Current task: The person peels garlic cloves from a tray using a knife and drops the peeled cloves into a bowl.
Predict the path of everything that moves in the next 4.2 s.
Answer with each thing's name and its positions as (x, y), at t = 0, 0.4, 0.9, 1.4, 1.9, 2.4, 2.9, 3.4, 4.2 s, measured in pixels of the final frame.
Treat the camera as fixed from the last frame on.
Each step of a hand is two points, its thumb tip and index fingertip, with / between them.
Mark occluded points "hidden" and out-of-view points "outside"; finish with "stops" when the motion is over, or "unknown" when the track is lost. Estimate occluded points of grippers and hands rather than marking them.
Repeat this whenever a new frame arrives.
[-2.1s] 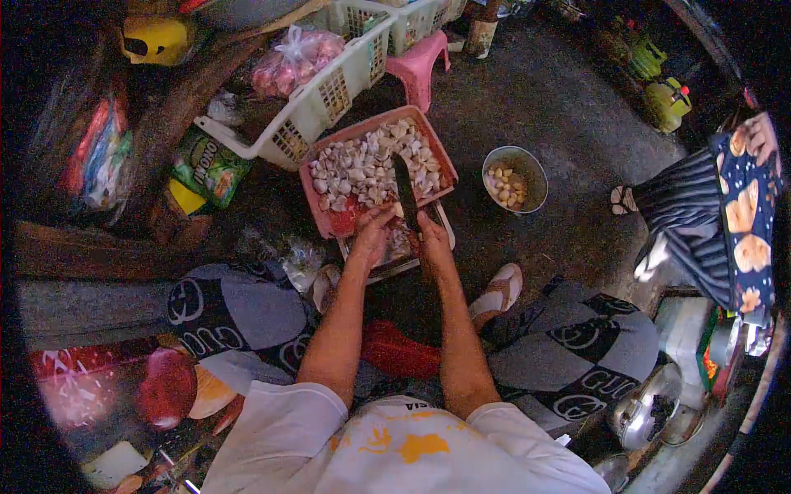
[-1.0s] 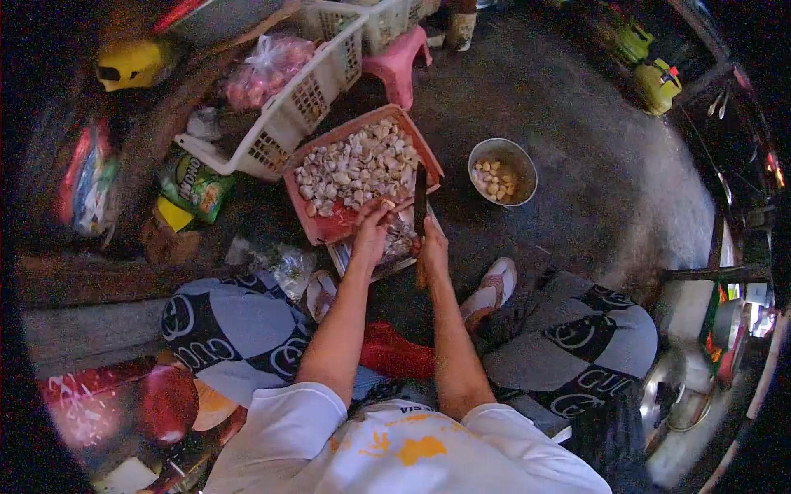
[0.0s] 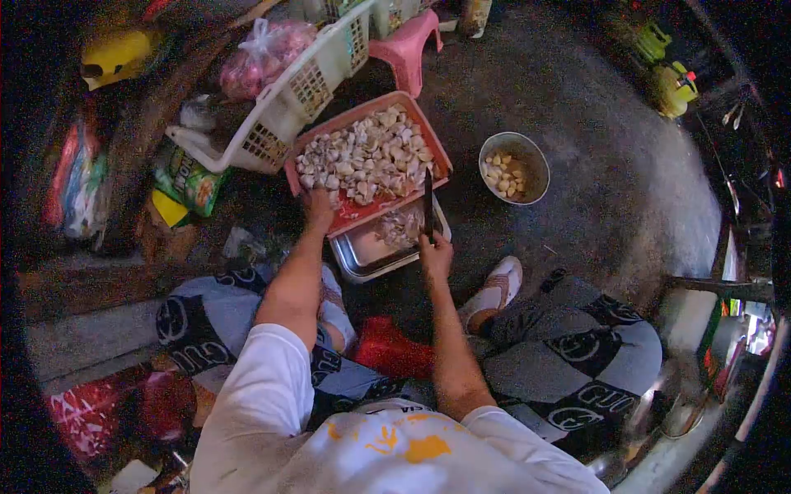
dark-bladed kitchen knife: (429, 214) (428, 202) (417, 194) (426, 201) (392, 203) (391, 206) (396, 202) (398, 203) (411, 205)
garlic clove: hidden (372, 189) (393, 204) (397, 212) (376, 210) (369, 212) (384, 205) (388, 211) (379, 204)
left hand: (330, 188)/(325, 179) (368, 183)/(371, 178) (394, 201)/(396, 196) (390, 209)/(389, 202) (381, 206)/(376, 202) (383, 209)/(375, 200) (383, 214)/(384, 199) (384, 219)/(387, 207) (379, 203)/(374, 199)
right hand: (423, 232)/(428, 230) (419, 220)/(426, 213) (402, 214)/(407, 207) (409, 212)/(410, 210) (403, 217)/(403, 209) (396, 219)/(393, 212) (405, 211)/(403, 213) (408, 212)/(404, 214) (416, 221)/(423, 219)

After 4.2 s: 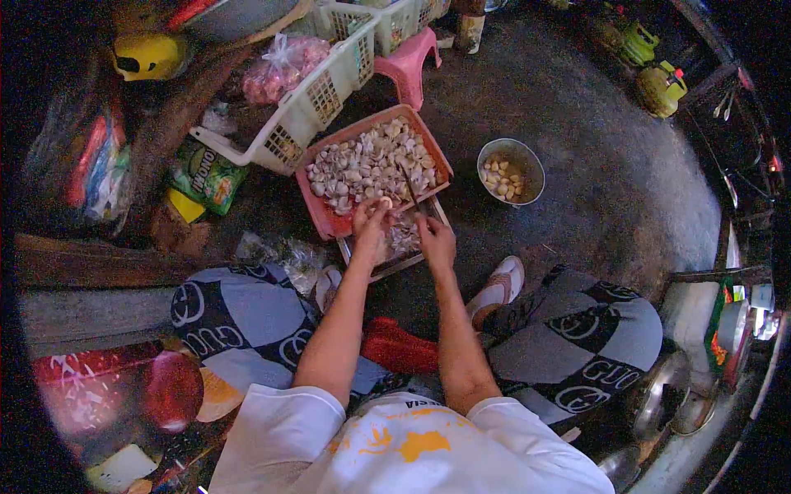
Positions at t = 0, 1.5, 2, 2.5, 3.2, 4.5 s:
dark-bladed kitchen knife: (415, 205) (415, 208) (432, 217) (425, 211) (396, 202) (408, 204)
garlic clove: (386, 203) (395, 206) (430, 190) hidden hidden hidden
garlic clove: hidden hidden hidden (427, 167) (383, 207) (397, 205)
left hand: (386, 201)/(381, 198) (388, 207)/(389, 198) (428, 189)/(429, 180) (433, 161)/(438, 157) (383, 204)/(381, 199) (397, 215)/(395, 195)
right hand: (421, 219)/(427, 219) (426, 208)/(416, 221) (437, 223)/(432, 222) (424, 224)/(428, 221) (405, 212)/(402, 204) (417, 206)/(411, 212)

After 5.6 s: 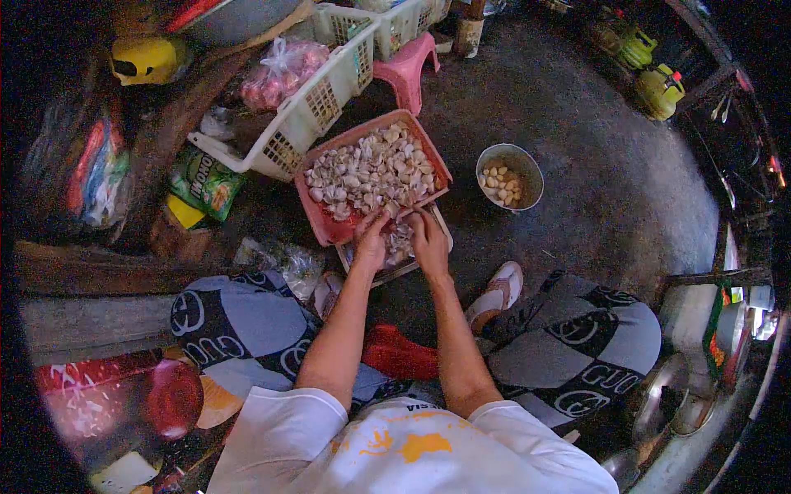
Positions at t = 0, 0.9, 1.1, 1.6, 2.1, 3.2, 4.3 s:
dark-bladed kitchen knife: (413, 216) (406, 207) (405, 206) (405, 204) (411, 211) (429, 214) (431, 222)
left hand: (386, 214)/(385, 208) (389, 209)/(393, 207) (389, 210)/(393, 205) (397, 213)/(398, 206) (388, 209)/(391, 202) (394, 210)/(394, 205) (338, 207)/(335, 199)
right hand: (414, 219)/(419, 210) (417, 217)/(406, 219) (416, 216)/(405, 220) (416, 215)/(408, 219) (424, 211)/(409, 221) (439, 217)/(429, 219) (430, 236)/(430, 240)

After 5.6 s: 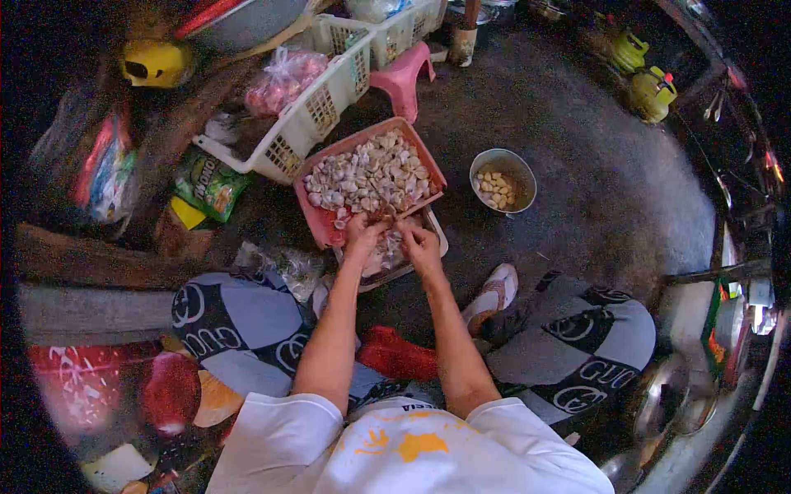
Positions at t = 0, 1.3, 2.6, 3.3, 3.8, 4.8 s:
dark-bladed kitchen knife: (397, 220) (419, 217) (395, 211) (397, 215) (409, 209) (422, 234)
garlic clove: (384, 222) (383, 215) (386, 214) (388, 220) (397, 222) (447, 143)
left hand: (389, 219)/(386, 217) (377, 218)/(375, 212) (387, 217)/(385, 210) (388, 220)/(389, 211) (393, 221)/(394, 212) (338, 200)/(336, 190)
right hand: (401, 227)/(397, 228) (418, 232)/(427, 228) (407, 225)/(400, 222) (407, 225)/(403, 220) (419, 223)/(413, 225) (419, 249)/(428, 243)

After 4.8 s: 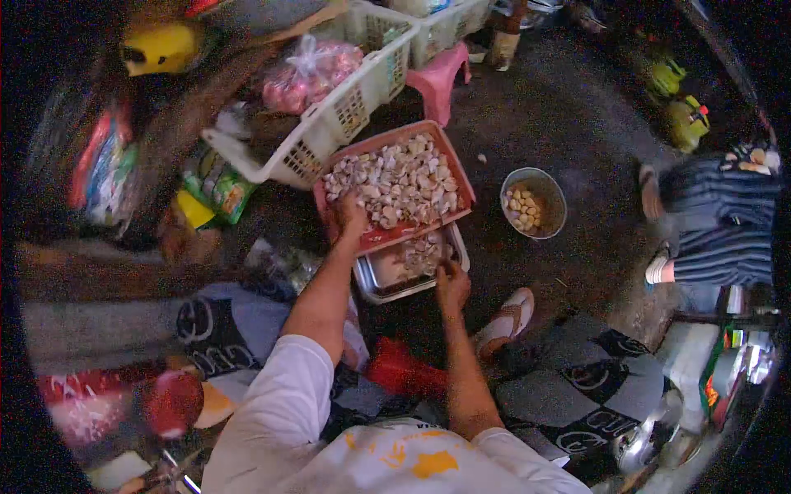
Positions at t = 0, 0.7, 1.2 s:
dark-bladed kitchen knife: (445, 252) (465, 247) (468, 238)
left hand: (358, 205)/(356, 194) (462, 128)/(466, 118) (454, 114)/(451, 111)
right hand: (440, 268)/(450, 262) (462, 253)/(468, 249) (476, 247)/(481, 239)

